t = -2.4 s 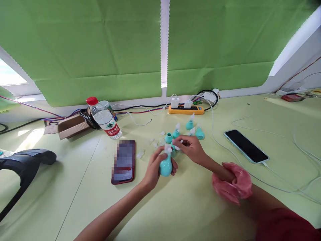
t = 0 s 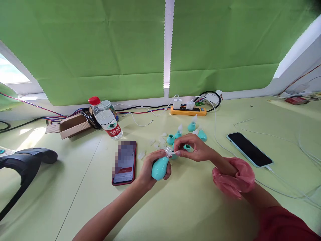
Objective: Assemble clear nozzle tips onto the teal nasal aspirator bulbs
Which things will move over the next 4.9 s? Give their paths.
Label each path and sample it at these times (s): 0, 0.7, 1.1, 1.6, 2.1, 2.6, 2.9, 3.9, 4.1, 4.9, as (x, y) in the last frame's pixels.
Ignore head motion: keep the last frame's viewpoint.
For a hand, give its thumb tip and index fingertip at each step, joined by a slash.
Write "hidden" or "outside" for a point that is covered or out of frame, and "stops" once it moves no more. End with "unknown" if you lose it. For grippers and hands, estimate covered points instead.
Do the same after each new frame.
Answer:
teal aspirator bulb: (160, 169) (153, 158) (164, 164) (173, 179) (161, 147) (159, 148) (177, 194) (149, 127) (149, 134) (149, 134)
teal aspirator bulb: (202, 135) (202, 135) (202, 135) (202, 135) (202, 135) (202, 135) (202, 135) (203, 134) (201, 134) (181, 158)
clear nozzle tip: (169, 153) (151, 143) (168, 153) (182, 145) (182, 142) (203, 145) (175, 148) hidden hidden hidden
clear nozzle tip: (200, 127) (200, 127) (200, 127) (200, 127) hidden hidden hidden hidden hidden (168, 155)
left hand: (165, 152)/(167, 158) (155, 145)/(160, 146) (170, 160)/(168, 164) (177, 173)/(174, 178) (162, 152)/(163, 144) (161, 151)/(161, 140) (174, 188)/(182, 194) (153, 133)/(152, 124) (153, 135)/(152, 129) (167, 142)/(159, 159)
right hand: (175, 155)/(176, 155) (168, 146)/(168, 149) (165, 149)/(170, 150) (171, 140)/(182, 149) (178, 135)/(191, 141) (200, 148)/(201, 145) (175, 150)/(173, 146) (200, 133)/(204, 127) (198, 134)/(201, 128) (175, 163)/(172, 153)

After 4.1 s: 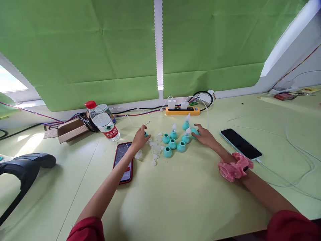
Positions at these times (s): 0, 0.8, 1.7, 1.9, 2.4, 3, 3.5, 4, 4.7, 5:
teal aspirator bulb: (195, 132) (173, 153) (173, 143) (173, 142) (173, 142) (174, 146) (174, 142) (174, 144) (177, 146) (178, 149)
clear nozzle tip: hidden (159, 151) (161, 145) (161, 143) (161, 144) (162, 150) (162, 146) (162, 147) (165, 154) (167, 159)
left hand: (149, 135)/(148, 130) (159, 139)/(153, 155) (155, 139)/(158, 138) (159, 143)/(163, 142) (162, 143)/(162, 145) (160, 148)/(162, 152) (161, 146)/(164, 145) (161, 146)/(163, 149) (162, 151)/(162, 158) (163, 157)/(164, 163)
right hand: (192, 132)/(195, 126) (167, 158)/(164, 149) (170, 148)/(165, 143) (169, 147)/(166, 142) (168, 146)/(166, 141) (171, 151)/(167, 148) (170, 148)/(167, 143) (170, 150)/(167, 145) (173, 155)/(169, 149) (175, 159)/(170, 154)

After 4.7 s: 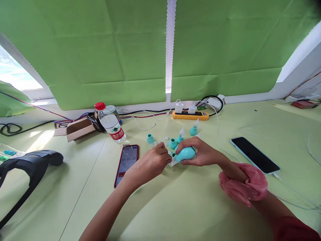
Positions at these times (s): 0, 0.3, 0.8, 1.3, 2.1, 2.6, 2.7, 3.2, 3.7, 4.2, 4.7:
teal aspirator bulb: (186, 154) (187, 158) (187, 154) (186, 148) (184, 145) (177, 152) (178, 154) (182, 150) (184, 144) (191, 134) (201, 134)
clear nozzle tip: (173, 162) (175, 167) (175, 165) (172, 154) (171, 147) (166, 153) (166, 153) (158, 145) (161, 151) hidden hidden
left hand: (171, 159)/(170, 166) (172, 165)/(172, 171) (169, 163)/(171, 168) (172, 155)/(177, 157) (162, 152)/(168, 151) (170, 144)/(160, 156) (169, 143)/(159, 154) (163, 138)/(157, 153) (162, 154)/(163, 149) (165, 156)/(166, 147) (164, 161)/(168, 151)
right hand: (182, 164)/(178, 157) (184, 168)/(179, 162) (183, 167)/(178, 159) (180, 157)/(178, 150) (178, 151)/(178, 145) (168, 158)/(172, 151) (168, 157)/(173, 152) (178, 141)/(178, 146) (180, 142)/(181, 137) (189, 133)/(193, 133) (202, 131)/(207, 131)

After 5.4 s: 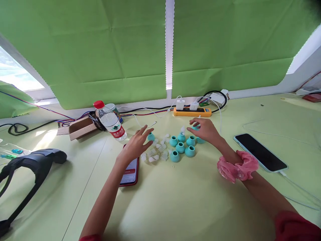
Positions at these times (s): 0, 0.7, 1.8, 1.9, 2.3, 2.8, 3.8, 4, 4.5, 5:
teal aspirator bulb: (182, 137) (181, 133) (183, 152) (182, 154) (182, 157) (185, 157) (184, 160) (184, 160) (184, 157) (182, 146)
clear nozzle tip: (183, 130) (183, 124) (170, 144) (170, 144) (172, 141) (172, 142) (171, 145) (171, 145) (173, 143) (175, 133)
left hand: (152, 141)/(155, 129) (150, 138)/(154, 134) (164, 145)/(162, 141) (161, 140)/(162, 140) (170, 146)/(172, 146) (168, 150)/(172, 147) (170, 150)/(171, 154) (169, 149)/(170, 154) (169, 148)/(173, 147) (161, 147)/(165, 148)
right hand: (188, 129)/(189, 125) (181, 131)/(180, 128) (170, 151)/(172, 150) (170, 152)/(173, 149) (170, 153)/(178, 147) (171, 153)/(178, 148) (171, 157)/(179, 151) (171, 156)/(178, 151) (172, 150)/(177, 149) (177, 135)/(175, 136)

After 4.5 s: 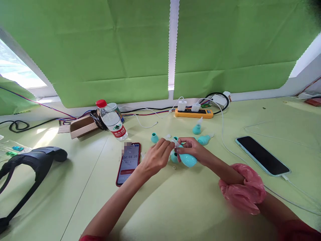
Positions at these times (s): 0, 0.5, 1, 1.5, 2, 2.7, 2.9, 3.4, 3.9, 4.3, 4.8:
teal aspirator bulb: (188, 158) (186, 148) (180, 160) (188, 147) (196, 124) (187, 135) stops
teal aspirator bulb: (197, 129) (197, 129) (197, 129) (197, 129) (197, 129) (197, 130) (199, 124) (183, 157) (191, 148) (185, 153) (186, 157)
clear nozzle tip: (176, 144) (179, 133) (171, 158) (154, 137) hidden hidden hidden hidden hidden hidden hidden
clear nozzle tip: (200, 122) (200, 122) (200, 122) (200, 122) (200, 122) (200, 122) (206, 116) (172, 155) (183, 138) (174, 142) (176, 142)
left hand: (171, 149)/(175, 148) (163, 147)/(166, 148) (175, 151)/(169, 163) (154, 130)/(153, 143) (167, 146)/(164, 143) (168, 149)/(171, 144) (167, 142)/(168, 139) (171, 143)/(168, 148) (168, 141)/(166, 144) (172, 146)/(172, 143) (172, 148)/(174, 145)
right hand: (174, 151)/(179, 150) (180, 136)/(177, 136) (173, 167)/(177, 167) (177, 151)/(179, 151) (191, 125)/(190, 120) (193, 125)/(198, 122) (198, 120)/(197, 121) (176, 161)/(181, 162) (185, 150)/(186, 148) (183, 147)/(175, 147) (184, 149)/(178, 150)

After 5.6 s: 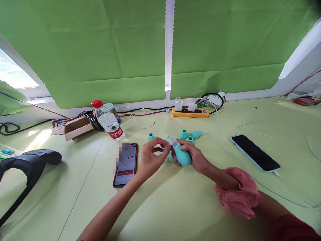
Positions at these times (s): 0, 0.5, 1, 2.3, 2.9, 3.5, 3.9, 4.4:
teal aspirator bulb: (183, 156) (184, 151) (175, 159) (196, 124) stops
clear nozzle tip: (173, 141) (175, 138) (164, 155) hidden hidden hidden hidden hidden
clear nozzle tip: (204, 133) (204, 133) (204, 133) hidden hidden hidden (178, 146) (173, 139)
left hand: (170, 146)/(170, 148) (162, 147)/(163, 148) (168, 144)/(162, 157) (164, 160)/(167, 146) (164, 162)/(169, 151) (164, 155)/(168, 146) (175, 153)/(177, 138) (164, 146)/(160, 155)
right hand: (180, 148)/(175, 149) (178, 146)/(173, 146) (165, 163)/(171, 167) (193, 125)/(195, 121) (195, 127)/(197, 123) (200, 137)/(193, 132) (197, 150)/(197, 134) (182, 144)/(182, 139)

